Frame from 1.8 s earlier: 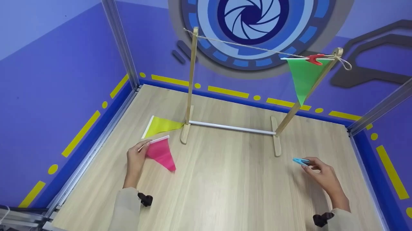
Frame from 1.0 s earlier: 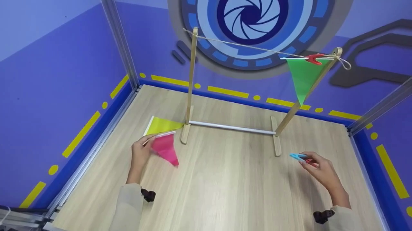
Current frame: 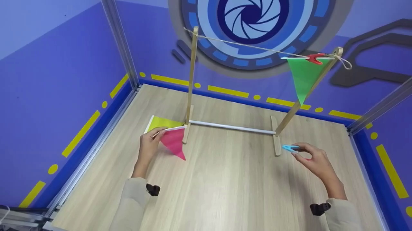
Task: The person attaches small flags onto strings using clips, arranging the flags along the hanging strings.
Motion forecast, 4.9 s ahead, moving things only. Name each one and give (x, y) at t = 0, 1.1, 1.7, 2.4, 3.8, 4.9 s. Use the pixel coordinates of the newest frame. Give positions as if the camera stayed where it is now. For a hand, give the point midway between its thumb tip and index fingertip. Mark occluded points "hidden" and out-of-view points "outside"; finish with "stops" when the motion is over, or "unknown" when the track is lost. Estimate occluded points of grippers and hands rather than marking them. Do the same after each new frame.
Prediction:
pink triangular flag: (174, 139) (185, 135) (189, 135) (197, 130) (217, 126) (225, 121)
blue clothespin: (290, 148) (285, 137) (283, 132) (283, 127) (281, 120) (278, 112)
left hand: (169, 132) (181, 128) (184, 127) (192, 121) (216, 115) (224, 109)
right hand: (294, 152) (289, 142) (288, 137) (288, 132) (287, 125) (284, 116)

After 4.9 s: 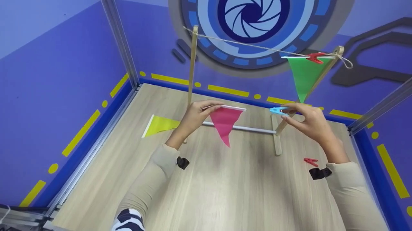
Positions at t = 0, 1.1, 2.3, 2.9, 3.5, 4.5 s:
pink triangular flag: (225, 121) (227, 115) (229, 106) (231, 95) (241, 88) (251, 72)
blue clothespin: (279, 111) (268, 105) (275, 88) (276, 81) (282, 63) (284, 46)
left hand: (224, 108) (226, 103) (230, 93) (233, 83) (240, 75) (248, 58)
right hand: (284, 116) (275, 109) (281, 94) (284, 88) (291, 69) (293, 51)

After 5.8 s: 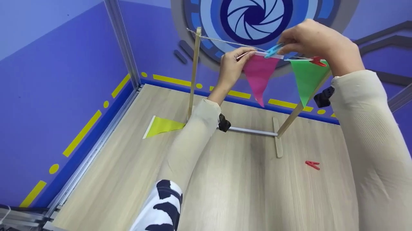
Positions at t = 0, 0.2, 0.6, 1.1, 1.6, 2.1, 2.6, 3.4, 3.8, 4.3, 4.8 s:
left hand: (258, 54) (258, 55) (260, 55) (260, 55) (261, 55) (261, 55) (260, 56) (249, 55) (235, 59) (231, 72) (228, 92)
right hand: (280, 53) (279, 54) (277, 54) (275, 55) (274, 55) (271, 54) (269, 53) (269, 52) (274, 61) (274, 86) (272, 110)

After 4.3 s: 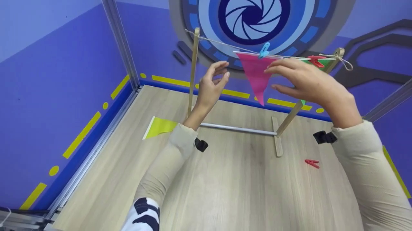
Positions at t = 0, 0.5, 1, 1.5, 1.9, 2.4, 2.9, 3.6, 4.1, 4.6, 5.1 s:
left hand: (229, 72) (226, 91) (217, 103) (208, 110) (198, 115) (188, 119) (176, 120) (154, 122) (155, 123) (154, 124) (150, 127)
right hand: (272, 85) (270, 109) (270, 119) (278, 124) (283, 128) (290, 132) (301, 138) (310, 148) (315, 155) stops

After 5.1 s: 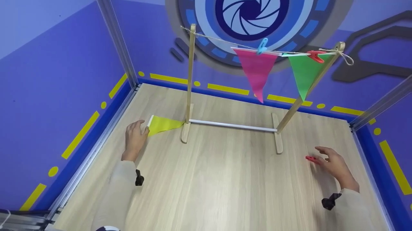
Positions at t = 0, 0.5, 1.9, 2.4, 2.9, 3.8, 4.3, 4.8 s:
left hand: (149, 126) (146, 127) (145, 135) (145, 136) (147, 131) (154, 128) (160, 127) (160, 126)

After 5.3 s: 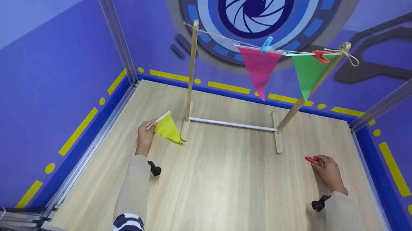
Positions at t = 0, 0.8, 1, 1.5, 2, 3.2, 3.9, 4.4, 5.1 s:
yellow triangular flag: (167, 128) (166, 128) (166, 127) (166, 126) (167, 123) (175, 117) (180, 115) (184, 115) (189, 115)
red clothespin: (312, 160) (317, 160) (317, 160) (317, 152) (315, 148) (311, 139) (307, 135) (303, 132) (295, 129)
left hand: (160, 124) (157, 124) (157, 124) (157, 122) (159, 119) (168, 111) (173, 110) (177, 109) (182, 108)
right hand: (315, 163) (320, 163) (320, 163) (319, 156) (318, 151) (313, 143) (310, 139) (306, 136) (297, 134)

